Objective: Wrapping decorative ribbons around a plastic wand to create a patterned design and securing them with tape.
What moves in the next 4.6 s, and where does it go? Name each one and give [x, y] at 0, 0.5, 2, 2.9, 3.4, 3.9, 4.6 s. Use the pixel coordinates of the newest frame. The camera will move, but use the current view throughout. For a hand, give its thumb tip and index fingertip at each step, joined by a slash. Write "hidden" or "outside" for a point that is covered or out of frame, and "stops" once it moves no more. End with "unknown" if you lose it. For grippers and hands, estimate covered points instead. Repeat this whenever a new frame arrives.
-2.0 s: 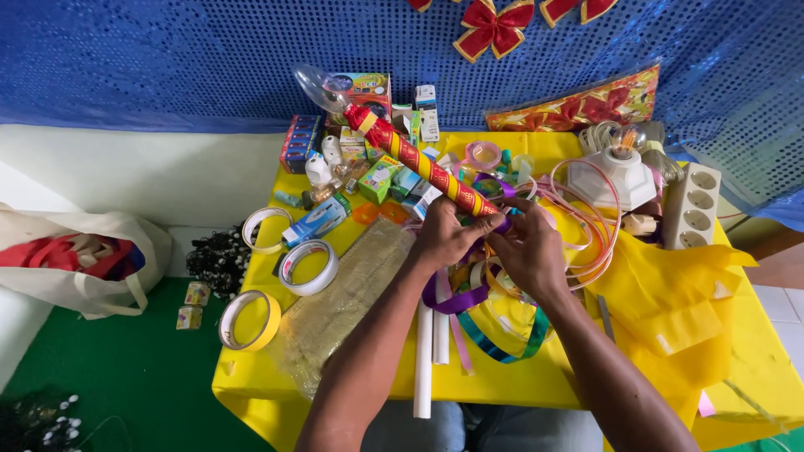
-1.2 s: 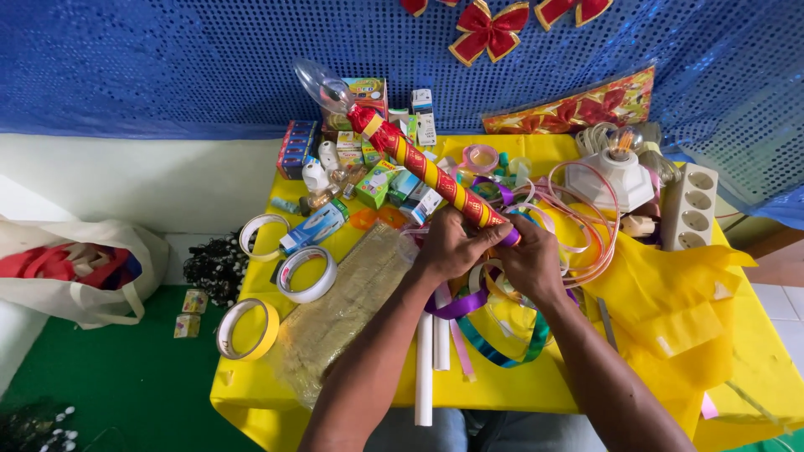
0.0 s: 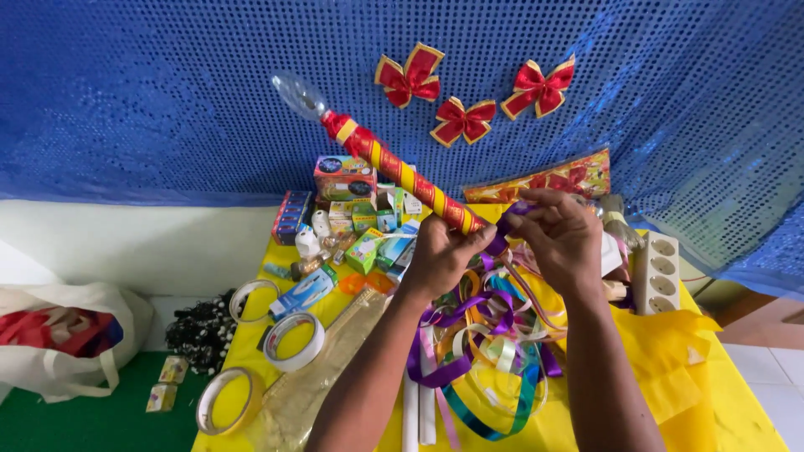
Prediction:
red and yellow striped wand with bulb tip: [389, 166] [388, 190] [413, 182] [451, 162] [468, 95] [457, 144] [461, 147]
purple satin ribbon: [475, 299] [469, 304] [454, 317] [453, 320] [460, 313] [459, 316] [467, 304]
pinkish electrical cord with plug: [538, 308] [527, 313] [556, 292] [551, 293] [545, 281] [547, 271] [519, 289]
left hand: [496, 237]/[482, 228] [481, 229]/[469, 226] [492, 244]/[465, 235] [474, 255]/[457, 232] [463, 206]/[454, 180] [444, 226]/[444, 198] [452, 223]/[446, 198]
right hand: [513, 219]/[523, 188] [494, 238]/[493, 211] [480, 271]/[484, 241] [467, 262]/[470, 243] [459, 209]/[463, 189] [449, 233]/[451, 217] [480, 237]/[473, 229]

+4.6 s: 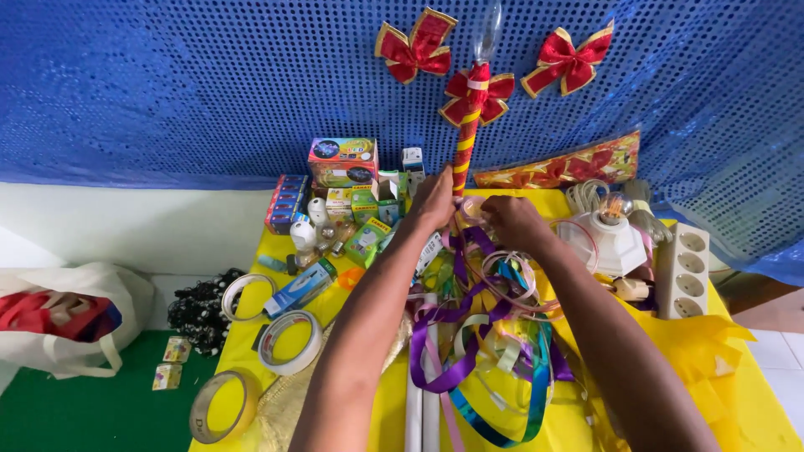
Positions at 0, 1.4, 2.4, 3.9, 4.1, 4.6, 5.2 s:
red and yellow striped wand with bulb tip: [471, 119] [464, 125] [462, 109] [462, 121] [452, 125] [458, 124] [457, 131]
purple satin ribbon: [472, 291] [472, 301] stops
pink ribbon roll: [474, 208] [474, 208] [474, 208] [474, 208] [474, 208] [484, 207] [492, 209]
left hand: [459, 205]/[453, 177] [461, 204]/[456, 182] [471, 189]/[463, 165] [464, 199]/[458, 171] [455, 196]/[448, 171] [455, 198]/[449, 171] [457, 208]/[450, 184]
right hand: [488, 220]/[482, 211] [537, 263]/[531, 255] [468, 242]/[464, 238] [476, 263]/[469, 258] [474, 241]/[463, 231] [486, 230]/[474, 219] [485, 237]/[482, 210]

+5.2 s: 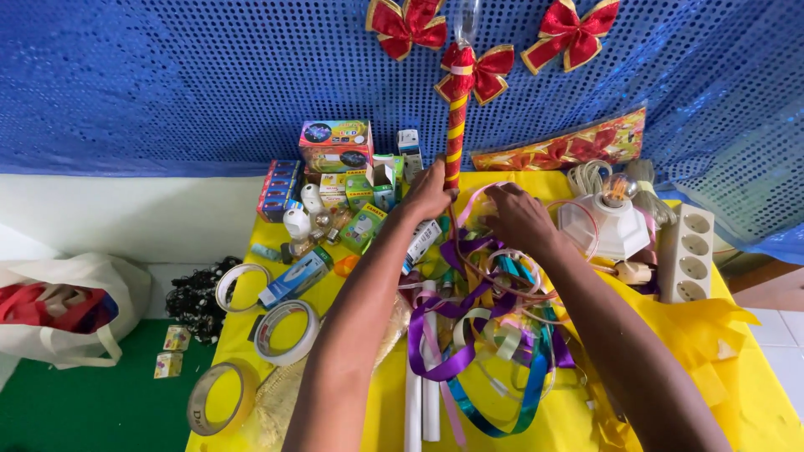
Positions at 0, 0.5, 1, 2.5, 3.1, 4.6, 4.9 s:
pinkish electrical cord with plug: [534, 266] [534, 266] [534, 266] [563, 263] [557, 267] [620, 268] [621, 274]
left hand: [459, 190]/[451, 166] [459, 192]/[449, 160] [455, 187]/[417, 146] [642, 396]/[646, 355] [474, 161]/[432, 125] [478, 159]/[462, 130] [478, 150]/[453, 117]
right hand: [488, 220]/[484, 192] [545, 198]/[541, 172] [687, 240]/[670, 220] [658, 285]/[642, 254] [655, 286]/[648, 269] [717, 273]/[725, 258] [700, 277]/[716, 261]

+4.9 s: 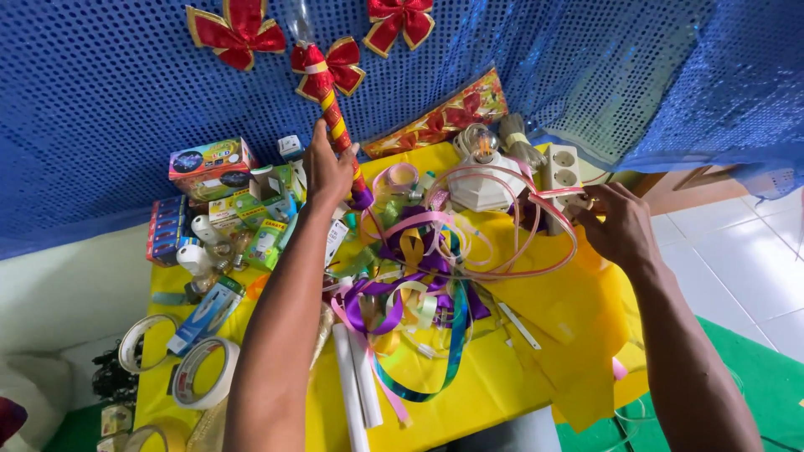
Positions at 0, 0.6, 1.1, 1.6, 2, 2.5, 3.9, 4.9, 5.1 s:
red and yellow striped wand with bulb tip: [330, 108] [320, 85] [324, 116] [324, 115] [317, 115] [318, 112] [309, 87] [303, 97] [317, 96]
purple satin ribbon: [415, 261] [396, 264] [408, 270] [411, 267] [408, 262] [405, 267] [399, 258] stops
pinkish electrical cord with plug: [509, 223] [505, 219] [504, 222] [501, 218] [494, 215] [483, 218] [456, 198] stops
left hand: [356, 143]/[323, 117] [345, 125]/[319, 86] [346, 148]/[326, 124] [345, 149]/[326, 122] [342, 147]/[317, 121] [344, 149]/[319, 119] [339, 121]/[304, 91] [353, 167]/[338, 148] [352, 164]/[335, 144]
right hand: [573, 207]/[582, 190] [578, 207]/[584, 190] [572, 206]/[576, 191] [569, 211]/[583, 201] [569, 212]/[580, 209] [540, 205]/[546, 196] [362, 195]/[366, 167] [357, 196]/[360, 182] [354, 202]/[357, 182]

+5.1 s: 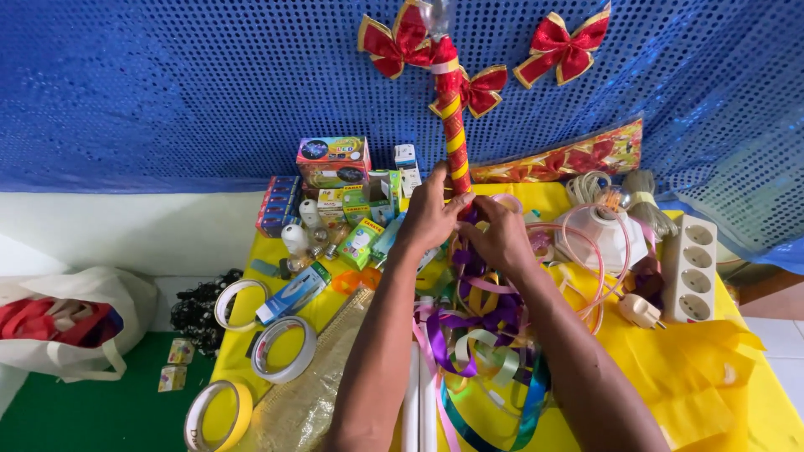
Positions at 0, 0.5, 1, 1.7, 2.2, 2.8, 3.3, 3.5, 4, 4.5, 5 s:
purple satin ribbon: [484, 299] [484, 285] [485, 289] stops
left hand: [471, 190]/[456, 166] [476, 189]/[461, 164] [477, 189]/[460, 167] [486, 193]/[463, 172] [487, 193]/[464, 177] [483, 194]/[464, 174] [479, 191]/[463, 170] [479, 194]/[465, 171] [472, 185]/[453, 165] [471, 188]/[450, 165] [482, 191]/[462, 167]
right hand: [456, 225]/[464, 205] [470, 220]/[476, 199] [476, 218]/[473, 193] [468, 219]/[478, 208] [471, 220]/[479, 218] [453, 221]/[455, 210] [481, 211]/[478, 199] [494, 200]/[488, 193] [470, 212]/[472, 201] [473, 213]/[474, 202] [480, 220]/[479, 204]

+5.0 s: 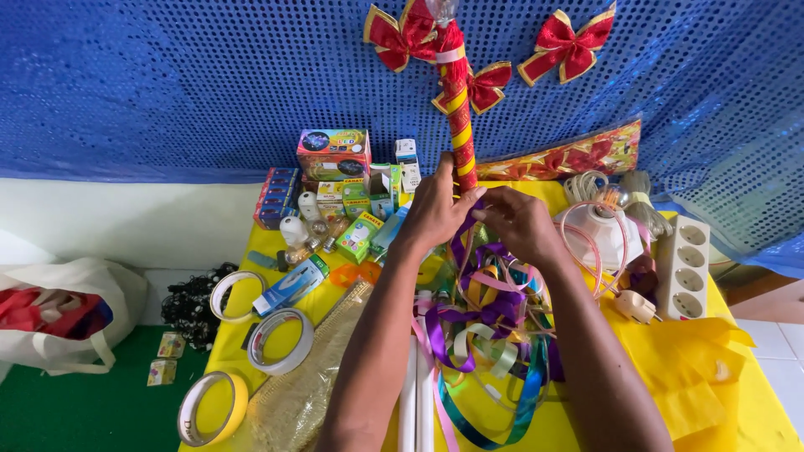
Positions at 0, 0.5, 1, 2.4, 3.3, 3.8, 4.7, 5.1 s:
red and yellow striped wand with bulb tip: [457, 103] [445, 107] [442, 107] [425, 106] [429, 103] [426, 103] [419, 107] [431, 107]
purple satin ribbon: [487, 284] [486, 285] [487, 284] [489, 283] [492, 256] [488, 267] [488, 264] [492, 262]
right hand: [478, 216]/[477, 200] [472, 218]/[480, 201] [486, 219]/[489, 203] [498, 199]/[496, 196] [542, 170]/[525, 177] [482, 217]/[491, 192] [489, 219]/[492, 189] [510, 201]/[503, 194]

